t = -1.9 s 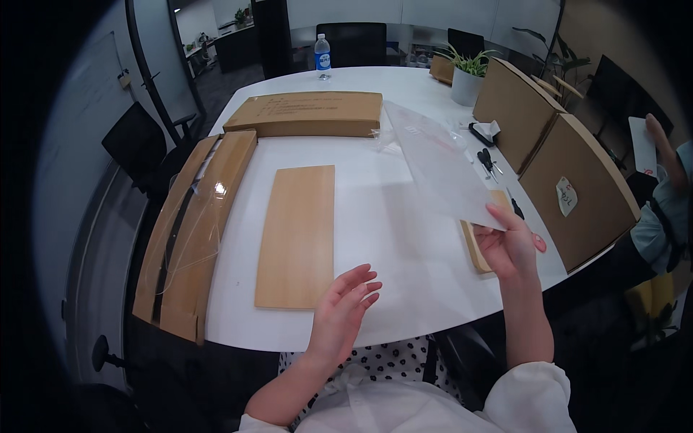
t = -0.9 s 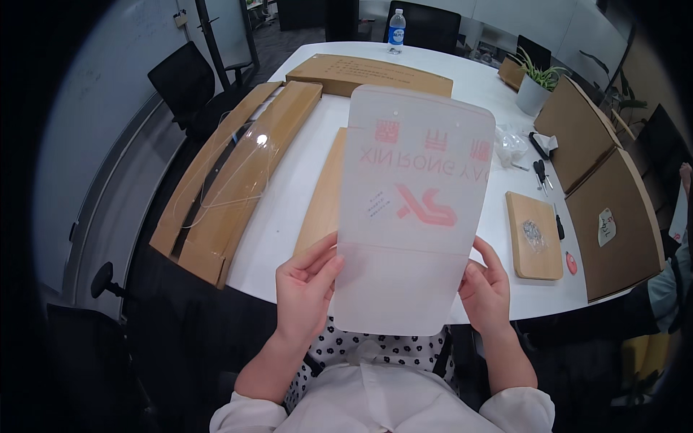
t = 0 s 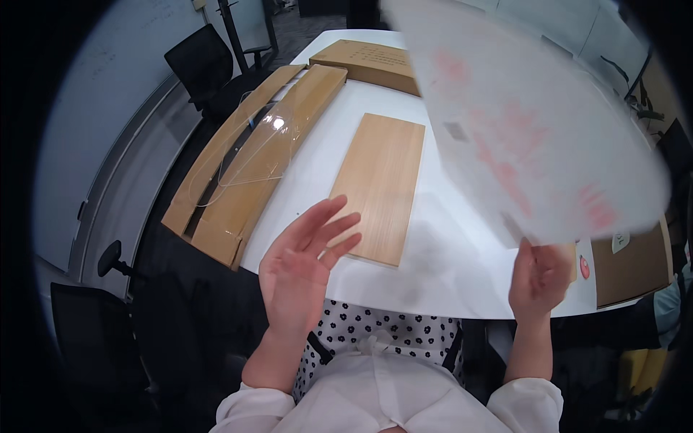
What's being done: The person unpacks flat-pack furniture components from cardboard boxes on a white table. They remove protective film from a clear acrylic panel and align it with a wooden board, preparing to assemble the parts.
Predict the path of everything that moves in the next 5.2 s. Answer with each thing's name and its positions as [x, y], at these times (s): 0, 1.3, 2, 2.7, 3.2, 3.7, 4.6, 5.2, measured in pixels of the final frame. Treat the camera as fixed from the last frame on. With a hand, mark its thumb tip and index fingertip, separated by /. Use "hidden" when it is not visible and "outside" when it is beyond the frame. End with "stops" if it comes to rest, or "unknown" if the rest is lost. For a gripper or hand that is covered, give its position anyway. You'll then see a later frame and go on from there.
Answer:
acrylic panel with red-printed backing: [520, 135] [413, 262] [428, 266] [412, 226] [418, 222] [419, 226] [410, 210] [417, 196]
left hand: [293, 247]/[326, 201] [332, 317]/[320, 292] [271, 213]/[304, 210] [393, 334]/[387, 290] [382, 315]/[384, 291] [378, 310]/[372, 277] [359, 305]/[354, 269] [373, 305]/[370, 270]
right hand: [518, 244]/[528, 226] [488, 291]/[483, 286] [521, 264]/[502, 262] [496, 270]/[480, 261] [491, 275]/[478, 268] [484, 281]/[468, 274] [464, 302]/[455, 281] [461, 298]/[469, 281]

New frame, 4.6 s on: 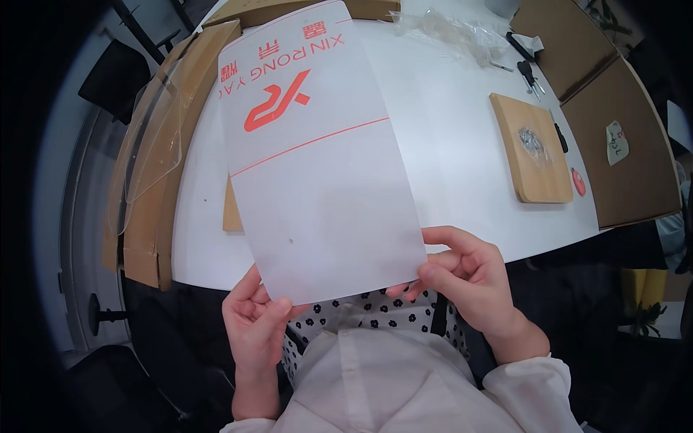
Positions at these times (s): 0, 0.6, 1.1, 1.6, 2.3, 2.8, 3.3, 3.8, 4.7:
acrylic panel with red-printed backing: [314, 152] [317, 131] [262, 160] [285, 220] [307, 217] [308, 215] [312, 217] [315, 217] [286, 188]
left hand: [285, 297]/[272, 249] [302, 293]/[290, 245] [307, 322]/[311, 225] [286, 306]/[301, 266] [326, 343]/[323, 307] [324, 335]/[324, 309] [303, 311]/[317, 300] [318, 314]/[317, 287] [291, 324]/[283, 290]
right hand: [423, 267]/[405, 237] [416, 264]/[424, 234] [364, 310]/[343, 291] [327, 350]/[310, 317] [339, 333]/[320, 295] [339, 329]/[316, 296] [383, 266]/[365, 235] [462, 214]/[444, 214] [433, 283]/[418, 274]

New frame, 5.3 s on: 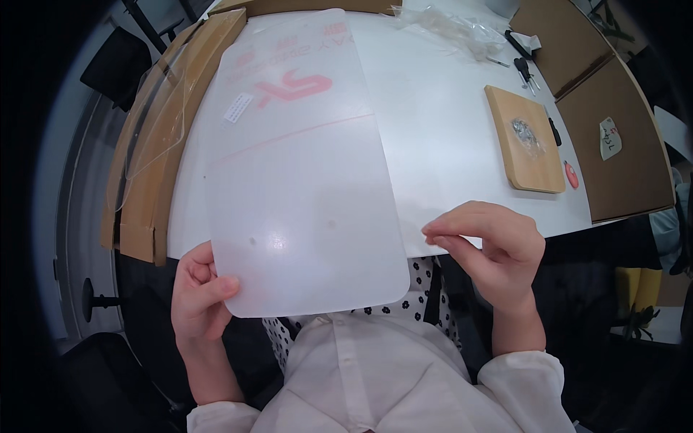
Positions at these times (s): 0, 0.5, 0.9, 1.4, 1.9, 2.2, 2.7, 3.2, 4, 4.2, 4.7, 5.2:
acrylic panel with red-printed backing: [298, 152] [287, 145] [286, 144] [291, 144] [294, 148] [298, 150] [304, 159] [298, 160] [268, 203] [249, 199] [229, 217] [226, 220]
left hand: [231, 279]/[244, 245] [227, 280]/[236, 239] [225, 283]/[231, 240] [223, 283]/[230, 243] [233, 285]/[235, 239] [235, 267]/[245, 229] [247, 270]/[254, 235] [232, 267]/[246, 226] [155, 268]/[184, 195] [254, 332]/[192, 247] [246, 315]/[214, 262] [247, 314]/[213, 262]
right hand: [443, 230]/[437, 219] [414, 277]/[389, 265] [414, 273]/[391, 266] [418, 272]/[394, 267] [415, 267]/[397, 269] [413, 251]/[387, 251] [400, 265]/[396, 260] [422, 216]/[406, 217] [350, 290]/[292, 254] [309, 274]/[266, 249] [265, 299]/[243, 294] [265, 295]/[244, 291]

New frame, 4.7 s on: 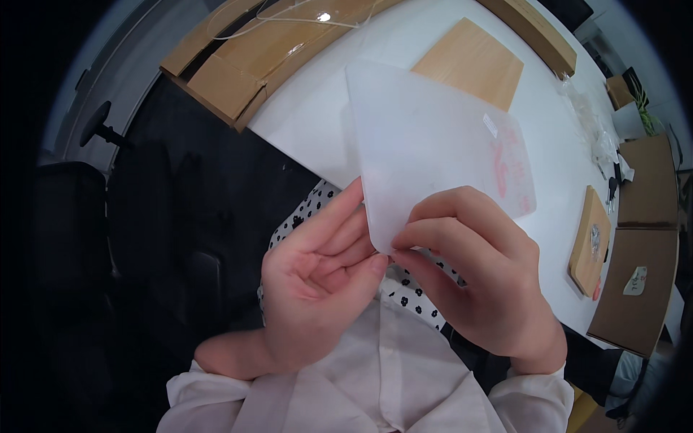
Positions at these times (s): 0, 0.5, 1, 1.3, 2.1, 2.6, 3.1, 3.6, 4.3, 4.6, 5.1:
acrylic panel with red-printed backing: [449, 152] [444, 150] [436, 148] [434, 147] [455, 158] [472, 167] [474, 185] [482, 185] [448, 196] [449, 197] [423, 166]
clear protective film: hidden hidden hidden hidden [416, 201] [398, 191] [441, 166] [408, 160] [479, 171] [508, 170] [547, 148]
left hand: [377, 260]/[361, 175] [379, 260]/[362, 175] [377, 255]/[363, 175] [377, 256]/[361, 178] [376, 244]/[367, 184] [384, 204]/[390, 178] [393, 224]/[395, 201] [394, 223]/[394, 210] [373, 217]/[381, 218] [341, 222]/[351, 217] [268, 204]/[278, 196]
right hand: [416, 255]/[416, 240] [414, 251]/[414, 237] [413, 239]/[412, 229] [410, 238]/[411, 222] [446, 180]/[444, 183] [408, 208]/[418, 201] [466, 166]/[474, 161] [395, 166]/[419, 170] [506, 130]/[511, 140] [552, 125]/[554, 137] [593, 115]/[587, 128]

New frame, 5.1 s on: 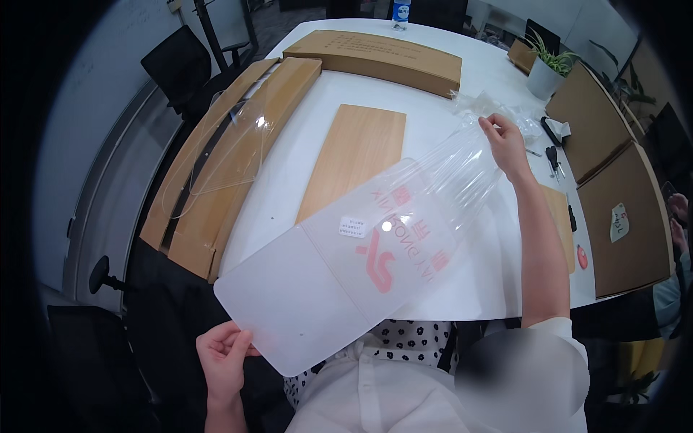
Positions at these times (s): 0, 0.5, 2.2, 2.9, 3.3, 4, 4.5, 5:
acrylic panel with red-printed backing: [338, 265] [319, 230] [342, 223] [347, 237] [353, 229] [368, 239] [367, 243] [364, 248]
clear protective film: [455, 179] [417, 177] [420, 175] [454, 200] [458, 220] [459, 277] [436, 282] [431, 290]
left hand: [245, 328]/[250, 322] [208, 285]/[219, 279] [216, 280]/[225, 267] [232, 278]/[241, 266] [228, 228]/[241, 224] [313, 155]/[313, 160] [340, 297]/[339, 307] [368, 321]/[371, 317]
right hand: [481, 119]/[484, 133] [494, 188]/[481, 200] [437, 227]/[450, 208] [443, 237]/[458, 215] [461, 233]/[465, 233] [434, 299]/[436, 303] [406, 309]/[410, 311] [414, 316]/[425, 319]

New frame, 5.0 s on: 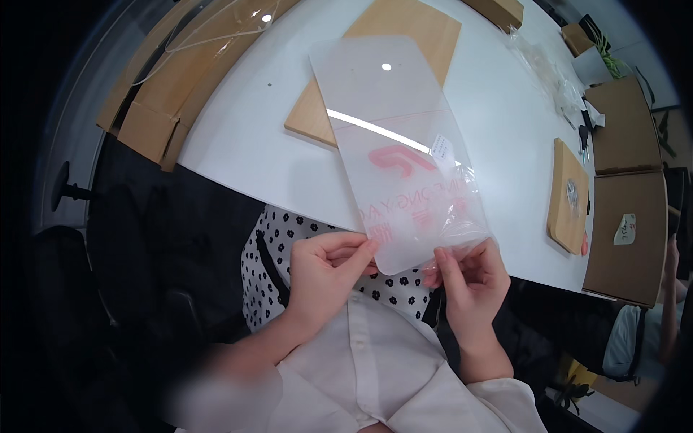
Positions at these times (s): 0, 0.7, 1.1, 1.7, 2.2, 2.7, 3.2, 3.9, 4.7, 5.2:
acrylic panel with red-printed backing: [392, 146] [390, 141] [403, 150] [398, 145] [413, 162] [420, 162] [404, 57] [392, 135] [396, 143] [400, 149]
clear protective film: [460, 222] [488, 216] [482, 209] [462, 209] [481, 169] [578, 84] [558, 74] stops
left hand: [376, 245]/[378, 241] [407, 269]/[410, 260] [375, 271]/[386, 262] [385, 268]/[402, 261] [372, 276]/[387, 276] [373, 284]/[389, 277] [211, 75]/[233, 58] [273, 110]/[268, 95] [260, 206]/[268, 191] [234, 190]/[236, 177]
right hand: [440, 251]/[453, 258] [456, 265]/[450, 248] [493, 228]/[492, 223] [450, 234]/[463, 215] [493, 132]/[495, 131] [602, 101]/[604, 103] [569, 114]/[556, 87] [501, 160]/[501, 140] [513, 182]/[507, 155] [494, 222]/[496, 188]

